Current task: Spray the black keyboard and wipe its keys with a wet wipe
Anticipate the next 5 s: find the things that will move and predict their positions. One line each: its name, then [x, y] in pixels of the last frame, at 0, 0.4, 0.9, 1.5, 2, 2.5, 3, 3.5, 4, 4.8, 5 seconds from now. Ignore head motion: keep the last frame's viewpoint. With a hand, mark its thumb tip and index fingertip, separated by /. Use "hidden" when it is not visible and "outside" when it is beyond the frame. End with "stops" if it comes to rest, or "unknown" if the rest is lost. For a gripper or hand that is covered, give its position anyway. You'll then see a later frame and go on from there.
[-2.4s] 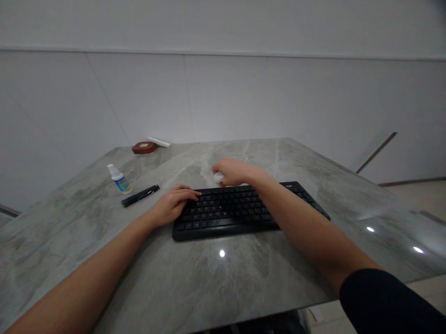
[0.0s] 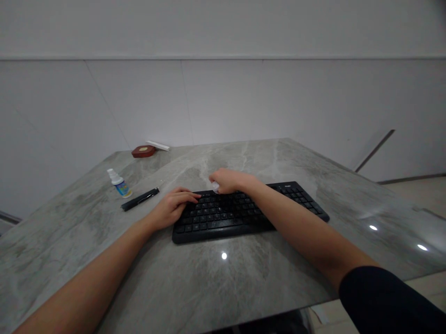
white wet wipe: [215, 186] [216, 188] [215, 177] [215, 185] [212, 190] [219, 186] stops
right hand: [220, 189]/[213, 186] [219, 189]/[214, 188] [217, 185]/[213, 180] [221, 190]/[215, 186] [216, 197]/[210, 191] [225, 190]/[220, 188] [228, 193]/[223, 190] [221, 192]/[216, 190] [223, 192]/[217, 191] [228, 193]/[222, 190] [227, 192]/[221, 190]

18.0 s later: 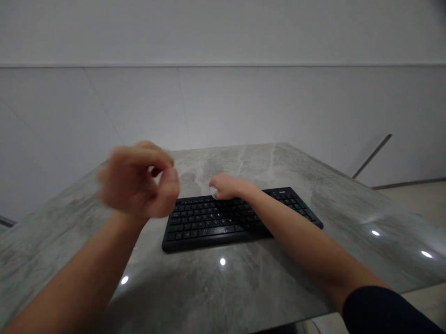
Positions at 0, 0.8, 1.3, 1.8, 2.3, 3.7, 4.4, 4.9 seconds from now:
white wet wipe: [213, 192] [221, 194] [208, 198] [211, 196] [228, 187] [224, 194] stops
right hand: [218, 195]/[211, 191] [224, 197]/[221, 199] [217, 197]/[205, 197] [220, 194]/[210, 195] [234, 189]/[225, 189] [231, 197]/[221, 198] stops

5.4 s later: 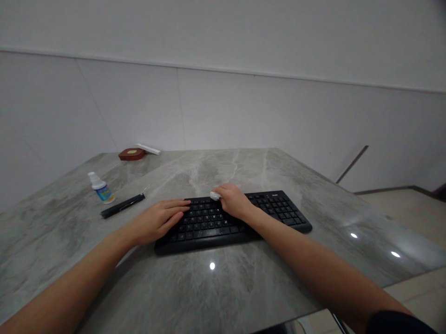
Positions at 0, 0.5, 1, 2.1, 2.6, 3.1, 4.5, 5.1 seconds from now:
white wet wipe: [215, 196] [214, 197] [212, 194] [206, 199] [201, 202] [199, 196] [196, 195] [194, 200]
left hand: [183, 215]/[193, 209] [183, 216]/[193, 210] [184, 216]/[193, 209] [183, 216]/[193, 209] [184, 215]/[193, 210] [183, 215]/[193, 210] [183, 215]/[192, 209] [180, 208]/[183, 207]
right hand: [221, 197]/[211, 196] [220, 198]/[210, 197] [219, 196]/[209, 193] [210, 200]/[202, 199] [207, 200]/[198, 202] [206, 194]/[203, 197] [202, 197]/[200, 201] [203, 199]/[198, 203]

